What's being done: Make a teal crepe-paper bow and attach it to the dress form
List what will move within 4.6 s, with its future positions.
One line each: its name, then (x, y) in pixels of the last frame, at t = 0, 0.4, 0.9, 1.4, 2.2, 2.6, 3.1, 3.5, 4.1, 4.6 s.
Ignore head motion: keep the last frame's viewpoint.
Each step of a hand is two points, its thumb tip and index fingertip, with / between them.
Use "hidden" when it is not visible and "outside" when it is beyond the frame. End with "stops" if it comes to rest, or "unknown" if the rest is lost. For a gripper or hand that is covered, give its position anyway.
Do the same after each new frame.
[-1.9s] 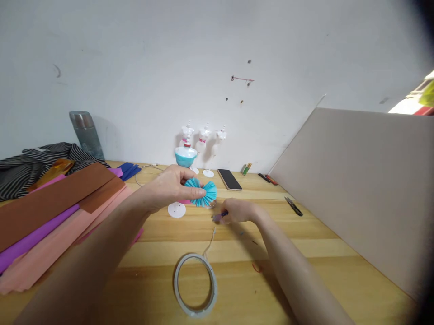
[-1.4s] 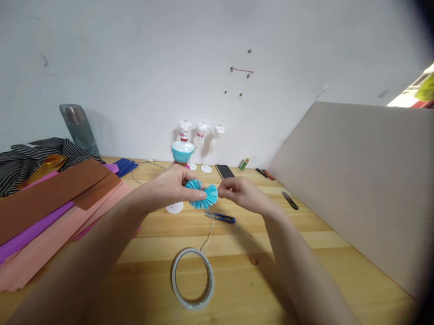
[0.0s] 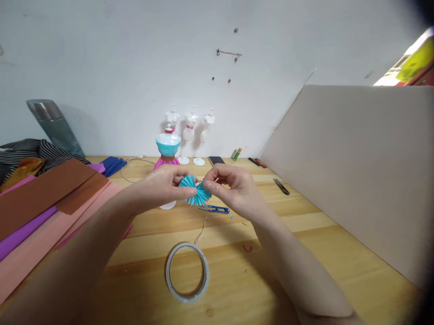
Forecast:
left hand: (198, 193)/(197, 189) (195, 188)/(192, 193) (195, 191)/(191, 197) (195, 191)/(188, 197) (201, 185)/(189, 194) (203, 195)/(195, 195) (202, 197)/(196, 194) (204, 198)/(201, 195) (203, 188)/(202, 194) (200, 180)/(198, 190)
right hand: (204, 181)/(208, 189) (202, 182)/(202, 188) (201, 184)/(201, 189) (197, 186)/(197, 186) (203, 180)/(204, 184) (206, 178)/(206, 183) (207, 177)/(208, 181) (208, 176)/(209, 178) (209, 173)/(210, 175) (209, 170)/(206, 165)

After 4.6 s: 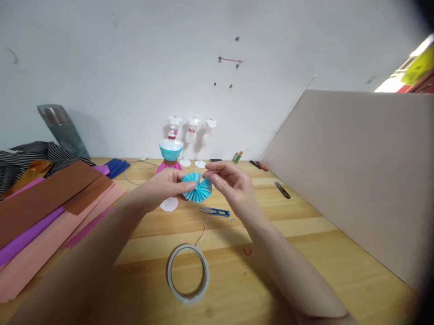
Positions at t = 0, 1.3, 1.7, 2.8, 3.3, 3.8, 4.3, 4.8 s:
teal pleated crepe-paper bow: (197, 188) (147, 252) (148, 254) (152, 251) (153, 238) (153, 240) (148, 242) (148, 242)
blue thread snips: (216, 211) (211, 215) (209, 215) (212, 212) (210, 206) (203, 218) (181, 264) (192, 242)
left hand: (201, 185)/(199, 195) (155, 236)/(157, 250) (155, 243)/(154, 256) (156, 243)/(153, 256) (157, 241)/(157, 228) (158, 246)/(160, 233) (175, 268)/(168, 279) (164, 258)/(154, 273)
right hand: (209, 175)/(207, 171) (213, 204)/(211, 203) (213, 208)/(209, 206) (213, 213)/(206, 208) (213, 209)/(205, 206) (208, 212)/(199, 215) (190, 252)/(170, 256) (200, 237)/(182, 238)

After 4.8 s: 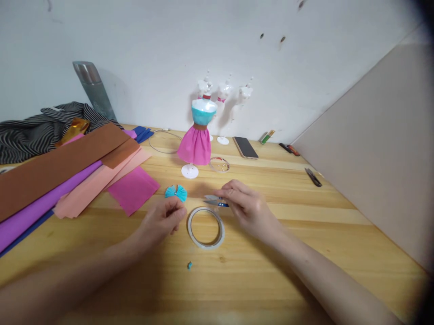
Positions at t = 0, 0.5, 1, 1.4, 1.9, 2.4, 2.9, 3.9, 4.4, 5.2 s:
teal pleated crepe-paper bow: (176, 193) (176, 193) (176, 193) (176, 193) (176, 193) (176, 193) (176, 193) (176, 192) (198, 184) (211, 162)
blue thread snips: (217, 200) (217, 198) (210, 212) (218, 207) (228, 188) (235, 171) (240, 171) (226, 181) hidden hidden
left hand: (189, 210)/(180, 220) (185, 197)/(176, 215) (199, 211)/(198, 213) (194, 213)/(186, 222) (201, 230)/(186, 242) (240, 249)/(228, 261) (265, 251)/(256, 250) (165, 191)/(167, 192) (182, 184)/(175, 189) (213, 165)/(210, 172)
right hand: (225, 198)/(208, 196) (226, 195)/(210, 194) (220, 208)/(202, 205) (228, 202)/(210, 202) (235, 182)/(223, 183) (242, 165)/(230, 168) (246, 167)/(233, 168) (230, 179)/(221, 180) (220, 176)/(208, 177) (209, 170)/(207, 171)

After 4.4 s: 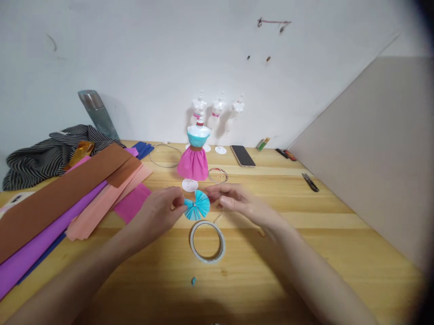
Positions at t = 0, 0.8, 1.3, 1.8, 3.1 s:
teal pleated crepe-paper bow: (197, 206) (207, 188) (204, 191) (203, 192) (206, 194)
left hand: (183, 205)/(177, 210) (209, 190)/(208, 193) (209, 194)/(203, 198) (209, 196)/(205, 197) (208, 196)/(203, 201)
right hand: (216, 198)/(206, 197) (207, 192)/(204, 193) (204, 195)/(209, 200) stops

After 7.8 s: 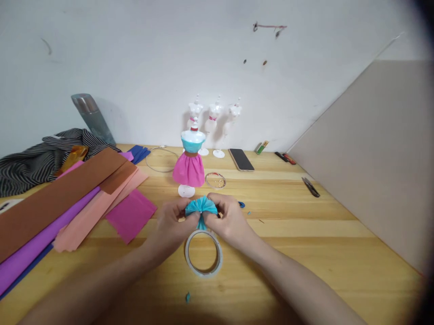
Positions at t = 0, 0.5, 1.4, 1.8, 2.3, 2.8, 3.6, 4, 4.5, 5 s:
teal pleated crepe-paper bow: (201, 211) (201, 208) (194, 205) (195, 208) (195, 209) (196, 211) (193, 207) (193, 206) (190, 201) (193, 204)
left hand: (200, 214)/(198, 222) (198, 212)/(199, 218) (199, 206)/(199, 204) (199, 207)/(201, 205) (200, 208)/(201, 205) (201, 211)/(202, 209) (198, 207)/(198, 205) (197, 204)/(197, 203) (196, 201)/(195, 200) (197, 203)/(198, 202)
right hand: (208, 215)/(212, 218) (207, 211)/(213, 216) (207, 203)/(207, 209) (224, 191)/(223, 194) (221, 196)/(220, 200) (206, 211)/(199, 198) (201, 211)/(213, 216) (200, 212)/(214, 215) (196, 211)/(209, 217) (205, 199)/(208, 206)

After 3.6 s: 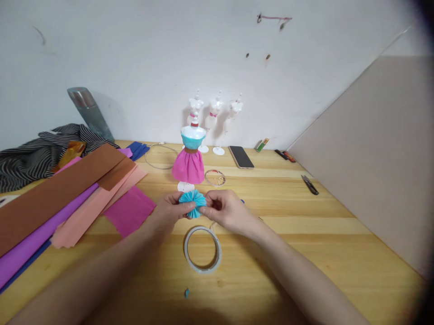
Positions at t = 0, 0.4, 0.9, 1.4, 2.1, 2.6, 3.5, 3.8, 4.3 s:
teal pleated crepe-paper bow: (193, 204) (192, 203) (189, 199) (192, 201) (191, 201) (190, 198) stops
left hand: (197, 204)/(198, 202) (196, 201)/(197, 200) (195, 198)/(194, 197) (197, 201)/(198, 199) (196, 200)/(198, 197) (194, 197)/(194, 196) (193, 194)/(193, 196) (193, 196)/(194, 193) (193, 196)/(191, 196)
right hand: (200, 208)/(212, 213) (199, 209)/(213, 213) (195, 208)/(208, 214) (204, 196)/(208, 203) (203, 195)/(208, 205) (196, 207)/(207, 210) (200, 208)/(196, 211) (201, 199)/(204, 207) (198, 199)/(203, 205)

